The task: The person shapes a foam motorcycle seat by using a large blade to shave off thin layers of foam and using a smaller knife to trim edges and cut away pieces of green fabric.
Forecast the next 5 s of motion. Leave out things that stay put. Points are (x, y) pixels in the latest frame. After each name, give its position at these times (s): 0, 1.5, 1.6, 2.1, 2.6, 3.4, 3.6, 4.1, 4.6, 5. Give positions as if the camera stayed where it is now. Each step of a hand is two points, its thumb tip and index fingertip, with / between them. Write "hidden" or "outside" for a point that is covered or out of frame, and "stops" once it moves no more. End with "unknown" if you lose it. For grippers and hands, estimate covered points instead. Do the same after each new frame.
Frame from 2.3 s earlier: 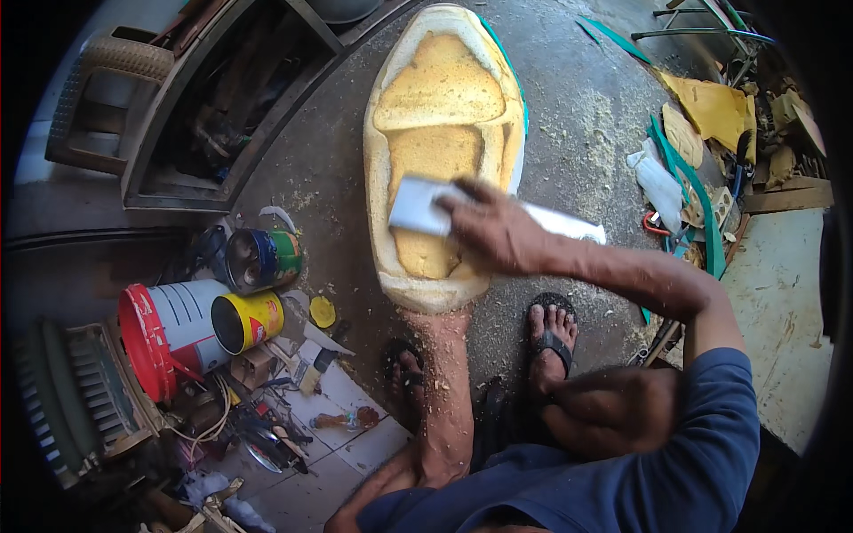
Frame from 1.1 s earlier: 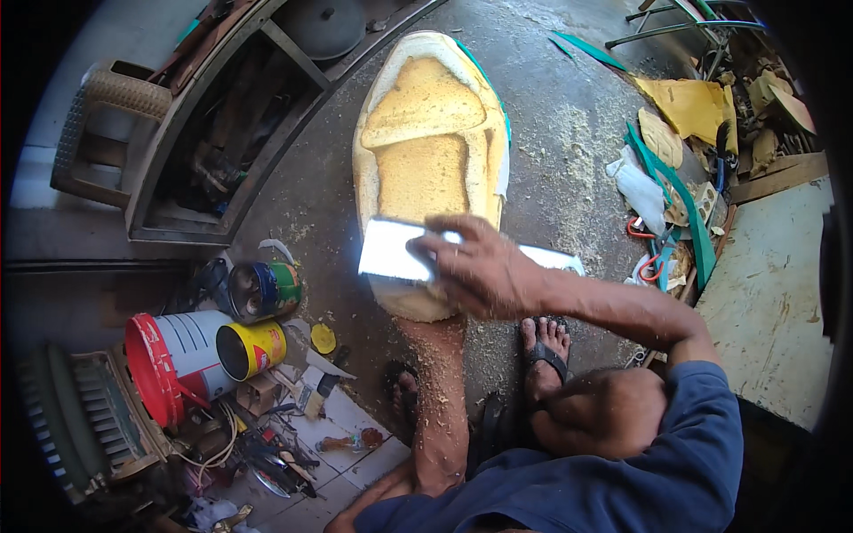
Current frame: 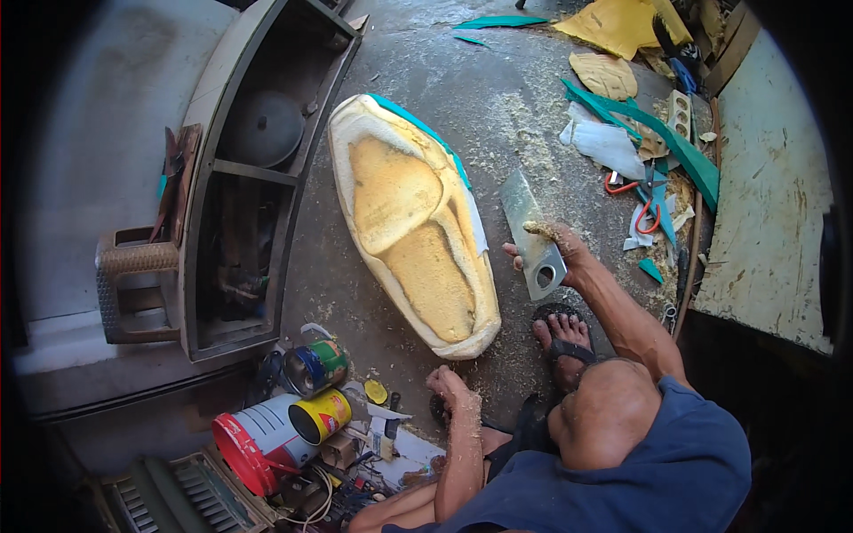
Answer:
large flat steel blade: (532, 235) (570, 222) stops
small yellow-handled knife: hidden hidden hidden hidden hidden hidden hidden hidden (576, 293) (542, 251)
left hand: (447, 358)/(452, 356) (577, 281)/(573, 247) (590, 248)/(592, 226) (544, 202)/(539, 192) (380, 130)/(391, 127) (522, 247)/(509, 215) (478, 270)/(461, 243) (493, 273)/(479, 245) (562, 289)/(568, 267) (549, 275)/(550, 267)
right hand: (531, 218)/(524, 215) (614, 282)/(590, 285) (598, 245)/(567, 234) (542, 170)/(536, 170) (764, 123)/(732, 89) (563, 254)/(565, 236) (611, 230)/(619, 224) (618, 165)/(622, 174) (585, 303)/(602, 318) (552, 283)/(552, 252)

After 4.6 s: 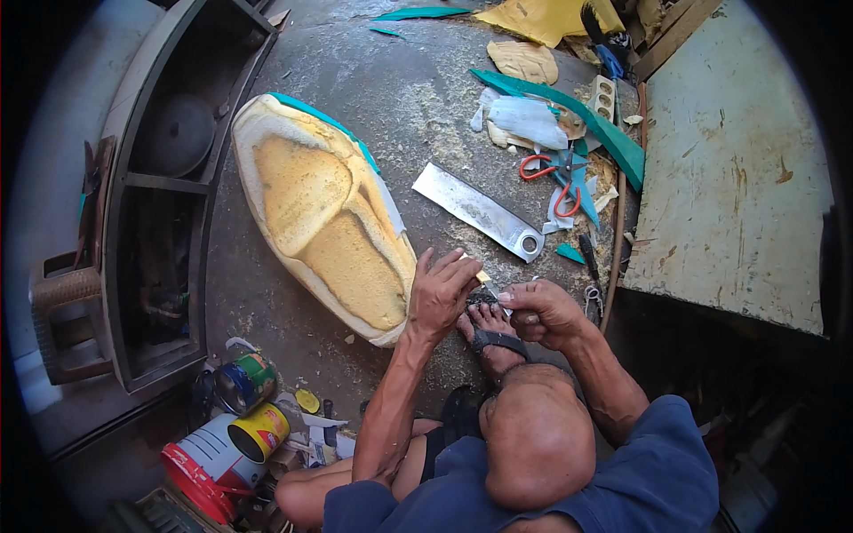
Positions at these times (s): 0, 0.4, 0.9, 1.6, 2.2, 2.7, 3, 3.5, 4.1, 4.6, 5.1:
small yellow-handled knife: (489, 285) (451, 245) (419, 241) (417, 228) (413, 225) (409, 217) (409, 220) (410, 219) (411, 228) stops
left hand: (476, 282)/(480, 259) (460, 268)/(462, 260) (394, 237)/(374, 210) unknown
right hand: (500, 295)/(520, 308) (463, 278)/(461, 245) (427, 269)/(422, 246) (434, 253)/(427, 237) (426, 245)/(419, 228) (420, 237)/(416, 224) (418, 238)/(412, 226) (420, 238)/(416, 224) (418, 244)/(416, 233) (417, 237)/(416, 227) (413, 233)/(409, 222)

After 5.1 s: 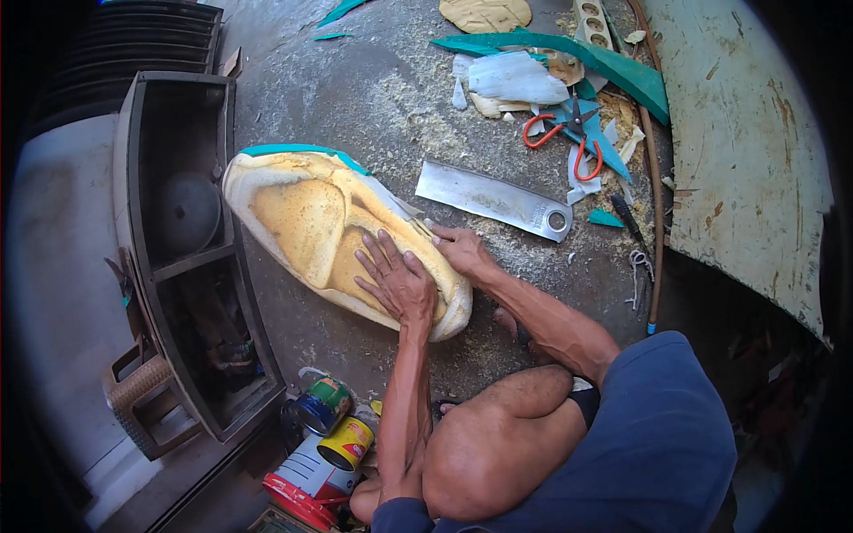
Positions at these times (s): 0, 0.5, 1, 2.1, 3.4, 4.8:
yellow foam motorcycle seat: (346, 237) (346, 237) (346, 237) (346, 237) (303, 296) (312, 374)
small yellow-handled knife: (425, 229) (422, 225) (420, 223) (436, 223) (421, 196) (294, 298)
right hand: (428, 235)/(423, 222) (430, 237)/(429, 224) (426, 231)/(422, 219) (443, 235)/(444, 222) (421, 215)/(427, 210) (314, 318)/(303, 284)

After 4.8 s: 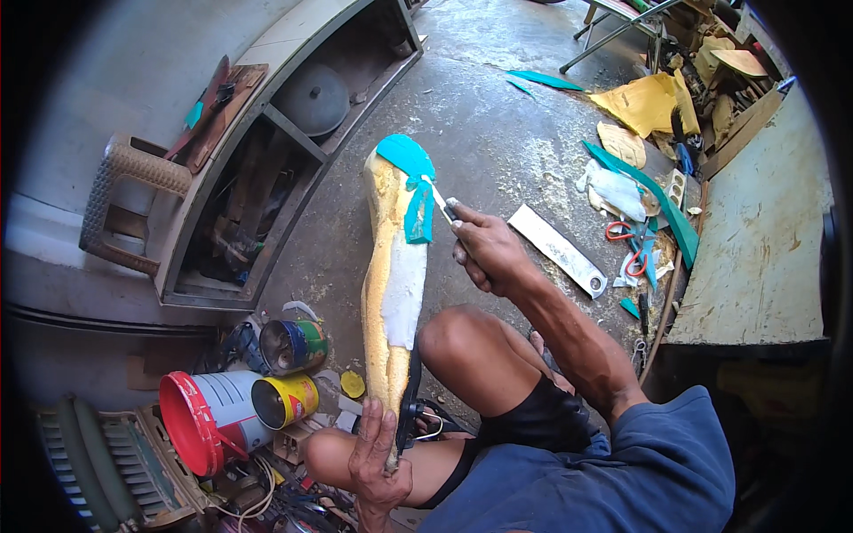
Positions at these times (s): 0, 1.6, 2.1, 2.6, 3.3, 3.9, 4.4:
small yellow-handled knife: (444, 207) (457, 169) (449, 156) (450, 210) (445, 206) (448, 221) (440, 212)
right hand: (459, 228)/(451, 206) (440, 188)/(448, 203) (435, 178)/(444, 195) (464, 219)/(454, 229) (460, 221)/(448, 230) (464, 234)/(453, 247) (464, 231)/(453, 244)

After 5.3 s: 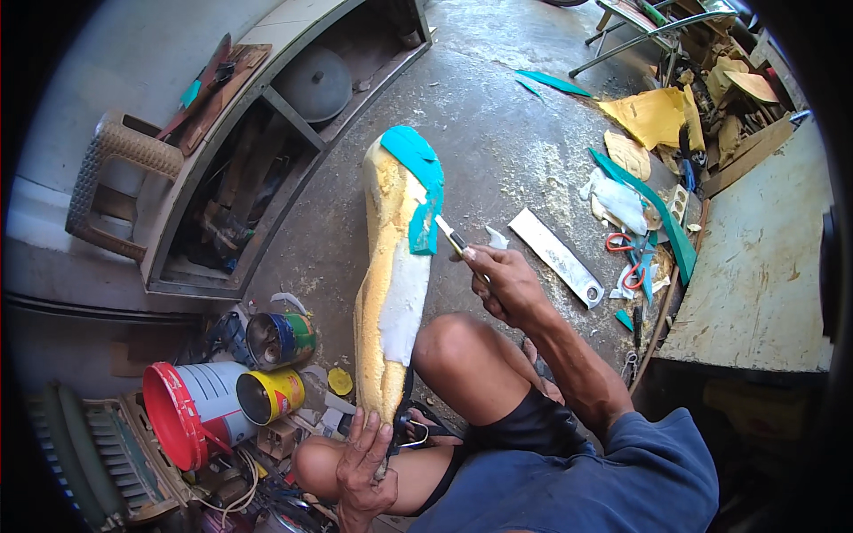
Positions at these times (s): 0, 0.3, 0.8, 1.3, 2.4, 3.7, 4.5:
small yellow-handled knife: (456, 241) (453, 244) (449, 233) (470, 206) (485, 207) (460, 246) (449, 262)
right hand: (468, 252)/(455, 265) (467, 258)/(452, 270) (468, 240)/(452, 251) (479, 225)/(464, 232) (498, 225)/(483, 231) (469, 265)/(464, 246) (463, 280)/(456, 262)

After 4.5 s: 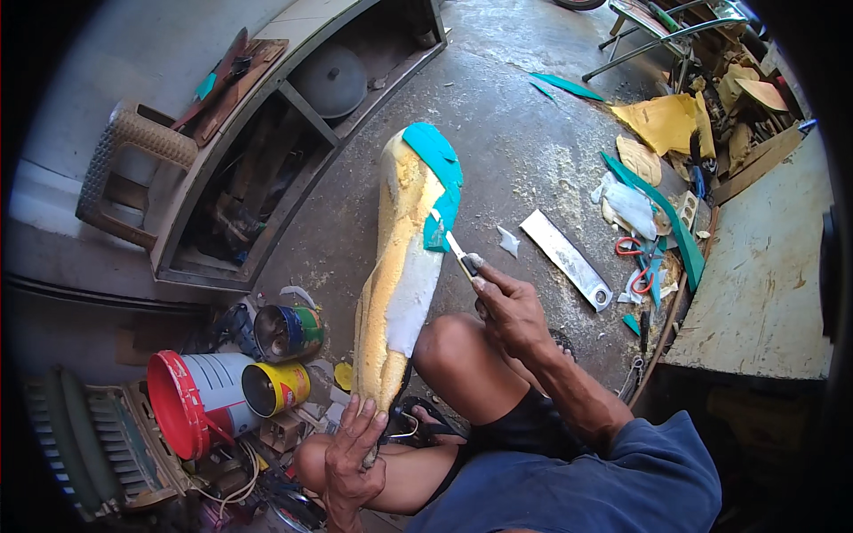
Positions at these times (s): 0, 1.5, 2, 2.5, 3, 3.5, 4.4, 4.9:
yellow foam motorcycle seat: (405, 273) (402, 268) (426, 264) (450, 235) (446, 249) (443, 248) (417, 223) (409, 231)
large flat steel blade: (566, 259) (566, 259) (566, 259) (583, 228) (510, 175) (512, 167) (433, 252) (445, 180)
small yellow-handled knife: (461, 257) (458, 276) (617, 228) (624, 248) stops
left hand: (370, 455)/(381, 414) (377, 450)/(389, 408) (404, 433)/(417, 387) (417, 413)/(413, 347) (419, 424)/(412, 362) (424, 421)/(404, 363) (388, 413)/(364, 354) (375, 406)/(363, 356)
right hand: (474, 277)/(467, 259) (485, 296)/(477, 271) (603, 245)/(617, 236) (567, 272)/(576, 244) (501, 221)/(482, 193) (518, 233)/(483, 206) (477, 214)/(423, 192) (464, 212)/(417, 196)

